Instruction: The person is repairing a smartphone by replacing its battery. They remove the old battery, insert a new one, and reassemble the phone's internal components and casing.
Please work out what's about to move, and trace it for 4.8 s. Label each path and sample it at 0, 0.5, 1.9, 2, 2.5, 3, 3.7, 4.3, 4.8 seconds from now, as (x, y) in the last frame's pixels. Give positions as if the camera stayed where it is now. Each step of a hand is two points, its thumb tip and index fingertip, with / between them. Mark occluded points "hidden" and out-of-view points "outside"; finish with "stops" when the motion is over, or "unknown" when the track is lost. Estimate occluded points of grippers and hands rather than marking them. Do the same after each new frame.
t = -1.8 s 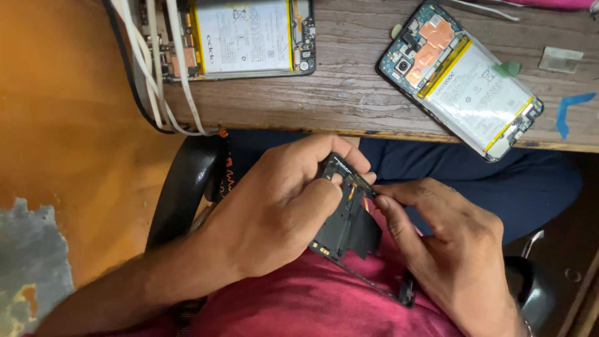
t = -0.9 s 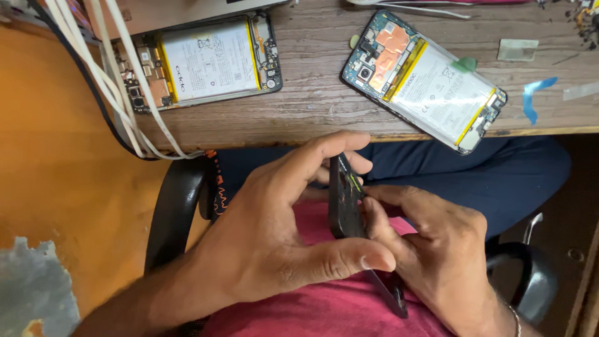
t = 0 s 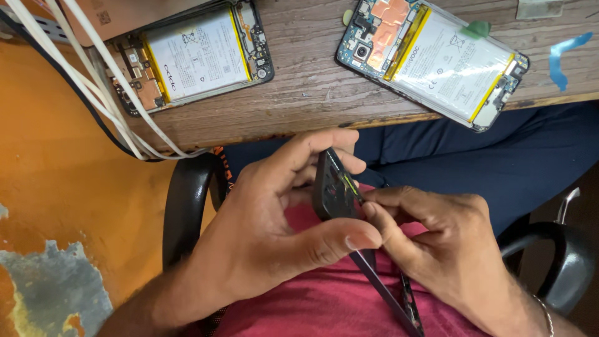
black phone housing frame: (369, 243) (365, 238) (364, 224) (365, 233) (377, 250) (382, 264) (395, 244) (420, 241) (409, 242)
left hand: (377, 248)/(349, 136) (384, 264)/(350, 143) (279, 198)/(297, 110) (316, 239)/(301, 132) (331, 213)/(354, 200) (327, 223)/(360, 217) (331, 208)/(358, 195) (349, 204)/(373, 197) (349, 200)/(371, 190)
right hand: (369, 214)/(367, 196) (368, 209)/(365, 194) (404, 201)/(391, 188) (406, 203)/(392, 188) (414, 217)/(400, 199) (408, 222)/(389, 200) (404, 220)/(381, 197) (418, 184)/(424, 169) (392, 223)/(400, 193)

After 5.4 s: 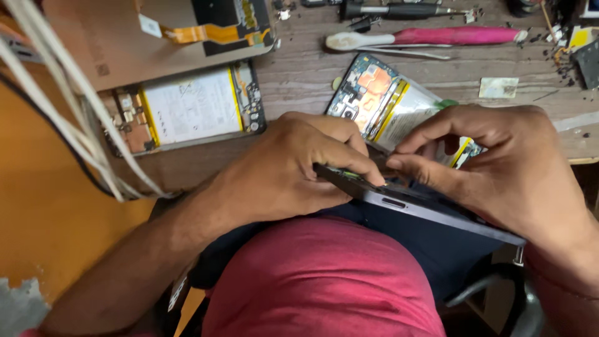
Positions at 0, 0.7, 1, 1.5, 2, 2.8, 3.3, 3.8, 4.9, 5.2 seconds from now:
black phone housing frame: (416, 202) (417, 168) (413, 153) (420, 125) (408, 118) (401, 113) (405, 110) (401, 114) stops
left hand: (358, 196)/(379, 183) (350, 180)/(370, 163) (356, 173)/(360, 156) (370, 168)/(367, 160) (375, 170)/(375, 159) (373, 161)/(364, 153) (373, 157)/(370, 154) (372, 158)/(369, 153) (373, 160)/(369, 152) (370, 160)/(362, 157)
right hand: (405, 168)/(410, 152) (424, 156)/(407, 141) (491, 87)/(493, 56) (412, 188)/(401, 161) (401, 159)/(404, 148) (395, 151)/(389, 130) (398, 150)/(389, 126) (423, 122)/(420, 101) (419, 139)/(413, 125) (398, 162)/(401, 147)

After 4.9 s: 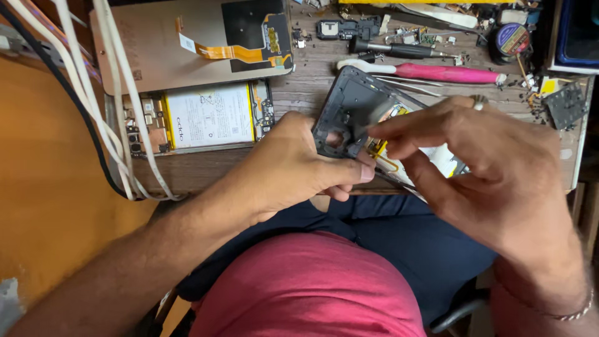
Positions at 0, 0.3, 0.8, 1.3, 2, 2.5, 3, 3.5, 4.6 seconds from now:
right hand: (411, 155)/(406, 142) (391, 178)/(394, 165) (390, 158)/(413, 126) (388, 164)/(415, 133) (391, 167)/(415, 149) (386, 165)/(409, 141) (394, 167)/(417, 147) (396, 168)/(418, 148) (393, 167)/(416, 155)

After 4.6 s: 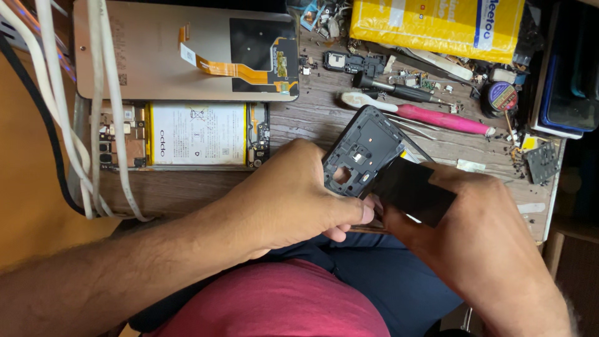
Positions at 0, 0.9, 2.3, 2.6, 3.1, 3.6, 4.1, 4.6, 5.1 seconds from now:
black phone housing frame: (402, 181) (392, 173) (384, 195) (381, 197) (382, 200) (382, 207) (379, 207) (400, 218) (418, 227)
open smartphone with teal board and green battery tab: (410, 193) (410, 193) (410, 193) (410, 193) (408, 195) (405, 194) (407, 191) (433, 193) (444, 205)
left hand: (366, 215)/(360, 213) (369, 215)/(366, 208) (346, 227)/(338, 218) (346, 229)/(337, 217) (346, 229)/(341, 220) (344, 223)/(346, 210) (338, 221)/(332, 214) (349, 236)/(354, 216) (363, 240)/(369, 209)
right hand: (386, 214)/(410, 203) (400, 228)/(387, 211) (473, 233)/(469, 202) (431, 185)/(429, 171) (409, 207)/(420, 165) (405, 199)/(417, 162) (408, 204)/(407, 166) (435, 211)/(428, 178) (449, 222)/(439, 184)

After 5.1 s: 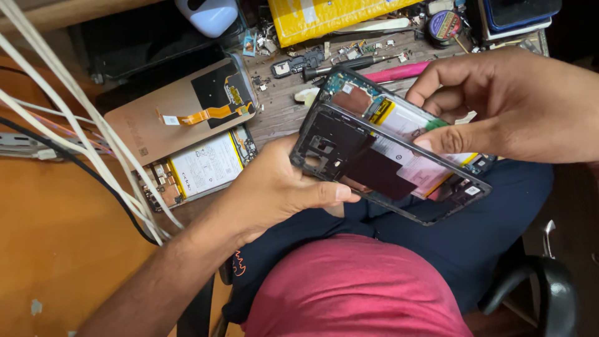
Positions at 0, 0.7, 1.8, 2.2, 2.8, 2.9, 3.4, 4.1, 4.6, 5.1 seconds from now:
black phone housing frame: (388, 164) (402, 143) (400, 141) (395, 141) (396, 140) (397, 139) (399, 134) (404, 122) (422, 103) (410, 59)
open smartphone with teal board and green battery tab: (401, 139) (401, 135) (394, 135) (396, 134) (397, 133) (398, 132) (400, 127) (402, 123) (419, 104) (409, 60)
left hand: (344, 190)/(348, 165) (347, 181)/(356, 164) (351, 178)/(360, 161) (347, 172)/(358, 160) (350, 168)/(362, 155) (352, 167)/(363, 154) (355, 162)/(365, 151) (358, 156)/(371, 132) (341, 91)/(375, 105) (313, 63)/(350, 68)
right hand: (427, 150)/(408, 122) (440, 147)/(412, 120) (443, 121)/(401, 108) (433, 121)/(398, 112) (457, 127)/(398, 113) (459, 129)/(399, 114) (455, 107)/(410, 111) (454, 110)/(419, 100) (476, 86)/(442, 67) (523, 85)/(482, 57)

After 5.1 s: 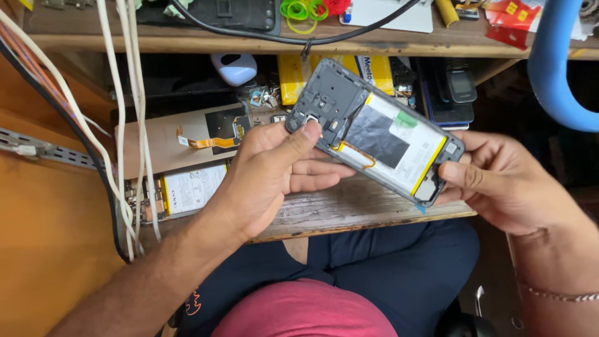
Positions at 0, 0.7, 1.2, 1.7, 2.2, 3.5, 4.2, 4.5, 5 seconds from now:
black phone housing frame: (374, 134) (371, 170) (369, 269) outside outside outside outside outside outside
open smartphone with teal board and green battery tab: (374, 134) (371, 170) (369, 269) outside outside outside outside outside (379, 335)
left hand: (310, 124)/(333, 132) (308, 183)/(330, 182) (299, 269)/(301, 274) outside/(320, 317) outside outside outside outside/(348, 334) outside/(391, 332)
right hand: (447, 165)/(422, 143) (409, 226)/(411, 177) (395, 308)/(402, 288) outside/(381, 331) outside/(381, 333) outside outside outside outside

